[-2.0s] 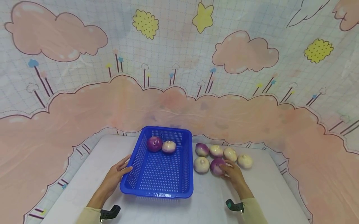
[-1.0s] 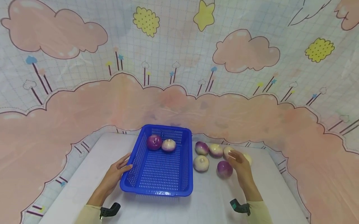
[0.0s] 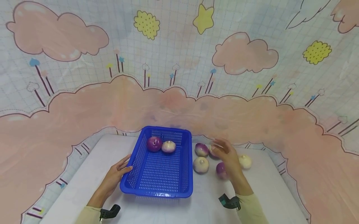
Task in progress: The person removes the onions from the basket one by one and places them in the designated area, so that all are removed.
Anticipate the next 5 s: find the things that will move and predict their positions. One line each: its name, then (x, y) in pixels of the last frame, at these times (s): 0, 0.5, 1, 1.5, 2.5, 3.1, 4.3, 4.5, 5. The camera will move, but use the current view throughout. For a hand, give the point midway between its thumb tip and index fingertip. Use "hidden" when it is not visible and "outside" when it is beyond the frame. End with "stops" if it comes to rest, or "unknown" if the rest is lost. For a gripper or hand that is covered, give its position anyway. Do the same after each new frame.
pale pinkish-white onion: (169, 147) (169, 147) (169, 147) (169, 147) (168, 147) (167, 147) (164, 152) (164, 151) (165, 145)
right hand: (209, 144) (195, 139) (176, 139) (168, 137) (167, 139) (164, 141) (159, 149) (159, 148) (160, 142)

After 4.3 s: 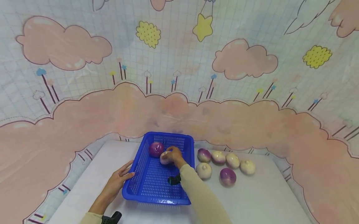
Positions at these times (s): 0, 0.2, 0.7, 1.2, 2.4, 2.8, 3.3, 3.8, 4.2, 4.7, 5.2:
pale pinkish-white onion: (166, 157) (166, 156) (167, 150) (166, 148) (179, 157) (186, 159) (198, 162) (210, 164) (219, 166) (229, 171) (240, 175)
right hand: (161, 154) (161, 153) (162, 146) (161, 144) (175, 153) (182, 154) (194, 157) (206, 160) (216, 162) (226, 166) (237, 169)

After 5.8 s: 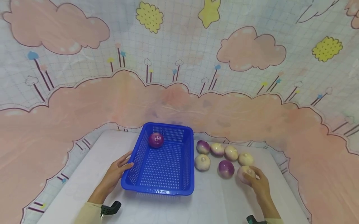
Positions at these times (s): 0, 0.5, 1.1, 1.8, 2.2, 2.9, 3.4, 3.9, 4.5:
purple onion with pale patch: (226, 169) (226, 169) (223, 169) (219, 165) stops
pale pinkish-white onion: (246, 174) (243, 175) (238, 171) (234, 167) stops
right hand: (243, 170) (240, 170) (236, 169) (234, 168) (241, 167) (243, 158) (230, 151) (210, 150) (190, 146)

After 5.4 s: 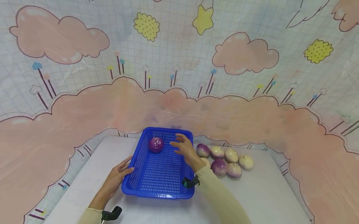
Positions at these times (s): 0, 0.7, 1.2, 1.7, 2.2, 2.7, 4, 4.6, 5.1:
deep purple onion: (156, 145) (156, 145) (156, 145) (156, 145) (155, 147) (152, 152) (162, 139) (172, 144) (180, 148)
right hand: (169, 138) (162, 140) (159, 142) (155, 144) (154, 146) (149, 150) (160, 137) (170, 142) (179, 146)

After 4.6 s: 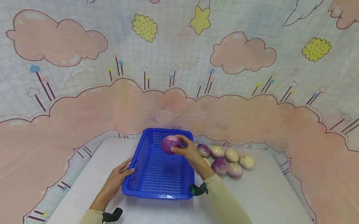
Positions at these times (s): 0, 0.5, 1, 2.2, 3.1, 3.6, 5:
deep purple onion: (171, 144) (180, 148) (194, 152) (220, 160) (248, 169) (253, 174) (253, 177)
right hand: (169, 142) (179, 146) (193, 150) (219, 158) (247, 168) (253, 173) (253, 176)

